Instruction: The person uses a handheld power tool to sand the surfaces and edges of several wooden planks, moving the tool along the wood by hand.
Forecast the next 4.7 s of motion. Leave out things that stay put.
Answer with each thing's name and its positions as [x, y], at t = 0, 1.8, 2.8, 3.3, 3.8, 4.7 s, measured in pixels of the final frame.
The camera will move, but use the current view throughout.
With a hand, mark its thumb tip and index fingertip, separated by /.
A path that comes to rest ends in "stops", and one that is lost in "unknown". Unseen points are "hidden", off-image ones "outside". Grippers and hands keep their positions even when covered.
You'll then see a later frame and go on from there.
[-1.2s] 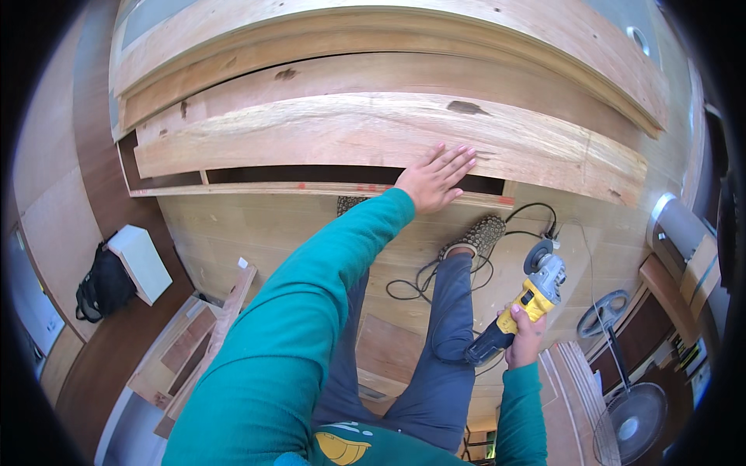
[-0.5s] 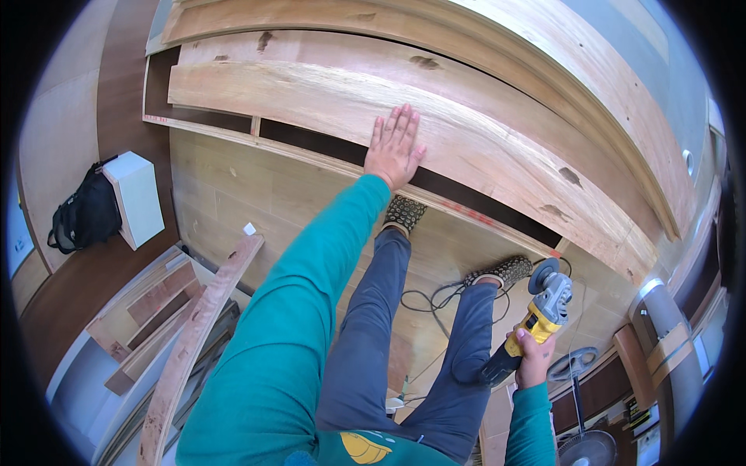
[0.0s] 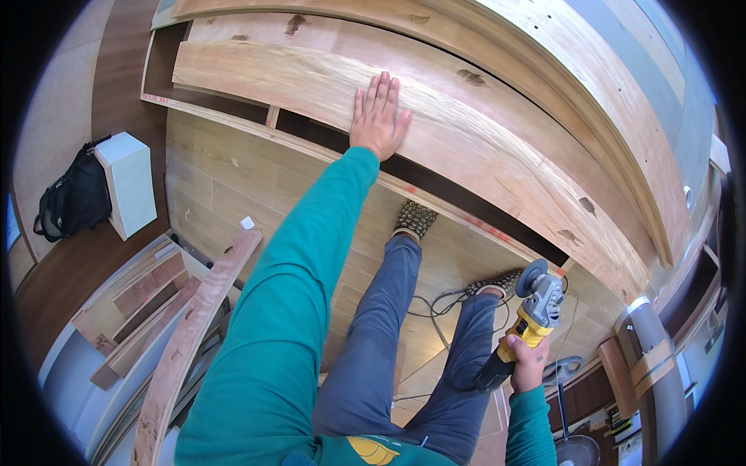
yellow angle grinder: [529, 325] [455, 325] [307, 261] [292, 245] [260, 215] [239, 148]
left hand: [407, 111]/[392, 77] [372, 107]/[352, 76] [287, 67]/[284, 39] [225, 50]/[214, 40] [218, 130]/[213, 131] [220, 215]/[237, 175]
right hand: [511, 339]/[523, 322] [432, 336]/[447, 312] [281, 272]/[315, 257] [269, 256]/[302, 242] [239, 230]/[268, 217] [214, 152]/[234, 144]

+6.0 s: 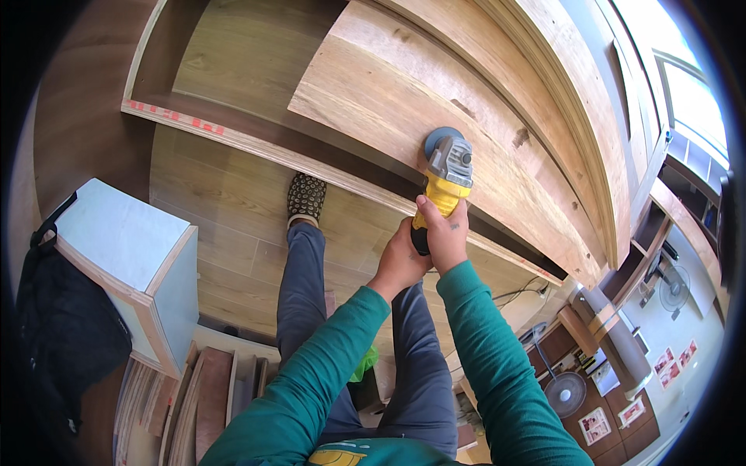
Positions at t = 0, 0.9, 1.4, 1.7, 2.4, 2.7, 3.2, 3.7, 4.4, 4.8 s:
left hand: [440, 252]/[418, 221] [447, 259]/[427, 225] [444, 256]/[422, 225] [443, 255]/[421, 224] [446, 257]/[425, 225] [445, 254]/[423, 224] [448, 255]/[427, 225] [448, 253]/[426, 223] [449, 255]/[428, 224] [451, 263]/[428, 235]
right hand: [422, 197]/[436, 189] [433, 204]/[444, 197] [429, 201]/[436, 195] [428, 200]/[435, 194] [434, 202]/[440, 196] [429, 198]/[436, 193] [433, 199]/[441, 195] [434, 196]/[441, 192] [433, 199]/[441, 195] [432, 209]/[439, 203]

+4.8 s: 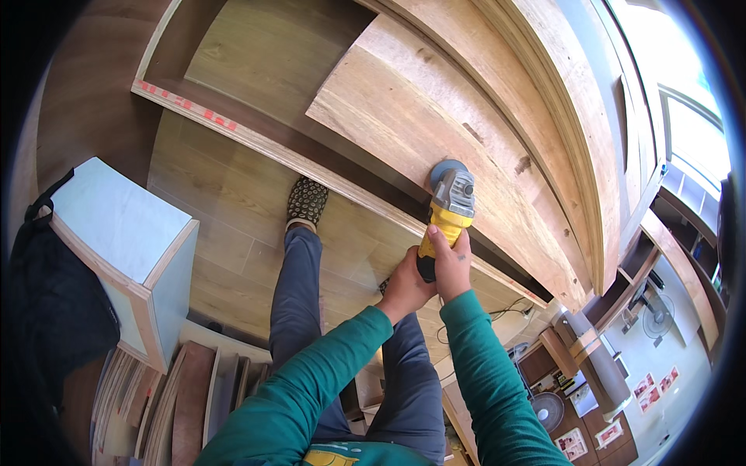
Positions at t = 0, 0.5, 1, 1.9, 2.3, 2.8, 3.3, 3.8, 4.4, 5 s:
yellow angle grinder: [448, 220] [447, 215] [453, 215] [449, 210] [446, 210] [448, 218] [455, 210] [457, 219] [455, 200] [416, 153]
left hand: [446, 280]/[426, 251] [445, 272]/[425, 242] [448, 272]/[429, 243] [448, 269]/[429, 241] [447, 270]/[428, 241] [448, 274]/[429, 246] [448, 271]/[430, 241] [449, 276]/[432, 247] [453, 259]/[432, 227] [434, 219]/[405, 192]

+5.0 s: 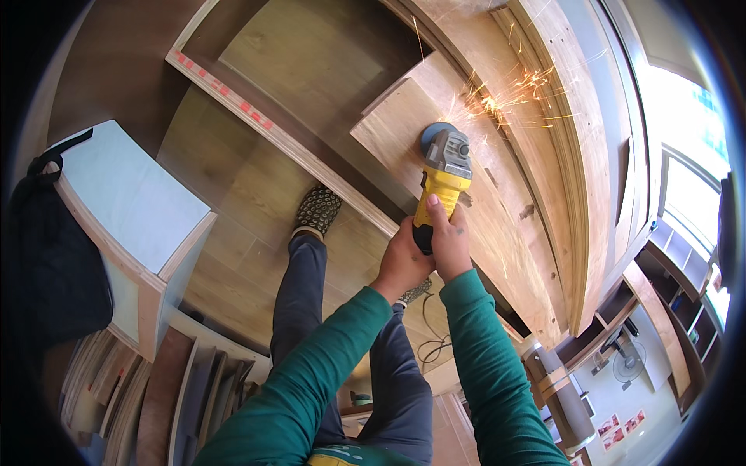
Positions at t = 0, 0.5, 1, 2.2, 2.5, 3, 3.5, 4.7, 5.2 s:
yellow angle grinder: [441, 189] [443, 190] [443, 190] [454, 197] [450, 192] [445, 189] [445, 188] [451, 185] [450, 181]
right hand: [432, 195]/[432, 199] [434, 198]/[434, 201] [429, 197]/[432, 200] [438, 201]/[441, 200] [432, 198]/[440, 198] [427, 193]/[435, 196] [428, 193]/[433, 194] [438, 187]/[440, 189] [438, 187]/[442, 188]

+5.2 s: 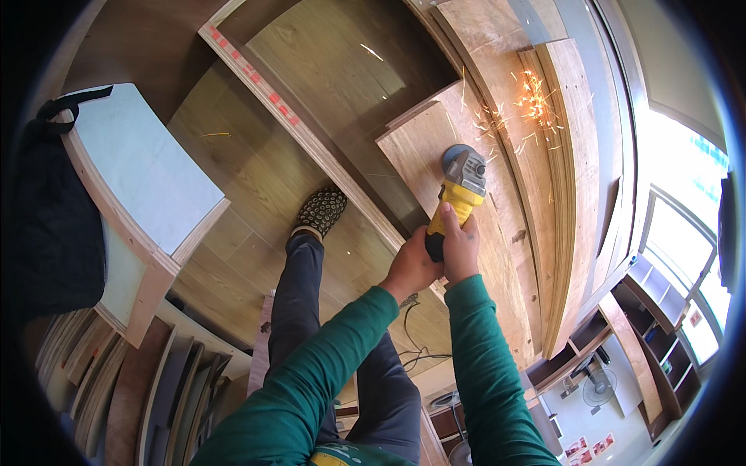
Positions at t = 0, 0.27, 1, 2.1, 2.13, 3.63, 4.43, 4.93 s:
yellow angle grinder: [457, 200] [457, 202] [455, 199] [460, 207] [460, 206] [454, 206] [457, 330] [438, 346]
left hand: [452, 262]/[434, 234] [452, 261]/[433, 236] [451, 259]/[434, 232] [451, 264]/[434, 236] [451, 263]/[434, 235] [447, 261]/[429, 234] [420, 200]/[425, 158] [396, 152]/[392, 109]
right hand: [447, 205]/[449, 206] [447, 205]/[449, 207] [446, 202]/[448, 205] [449, 206]/[450, 209] [448, 206]/[449, 209] [444, 204]/[446, 207] [442, 333]/[448, 324] [425, 351]/[431, 342]

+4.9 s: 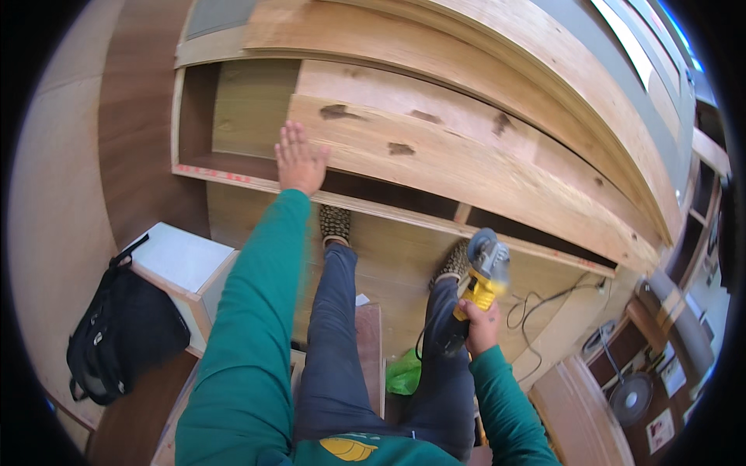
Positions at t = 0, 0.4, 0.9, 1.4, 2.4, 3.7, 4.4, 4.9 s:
yellow angle grinder: [479, 294] [488, 306] [507, 326] [517, 323] [461, 290] [352, 252] [456, 290] [499, 336]
left hand: [328, 145]/[298, 121] [419, 176]/[417, 139] [502, 199]/[513, 167] [477, 243]/[483, 213] [415, 320]/[413, 316] [377, 312]/[361, 291] [441, 353]/[436, 325] [467, 374]/[469, 347]
right hand: [463, 304]/[471, 291] [475, 315]/[481, 305] [495, 331]/[498, 324] [510, 325]/[509, 318] [443, 300]/[454, 283] [412, 283]/[418, 272] [441, 336]/[422, 325] [485, 347]/[478, 342]

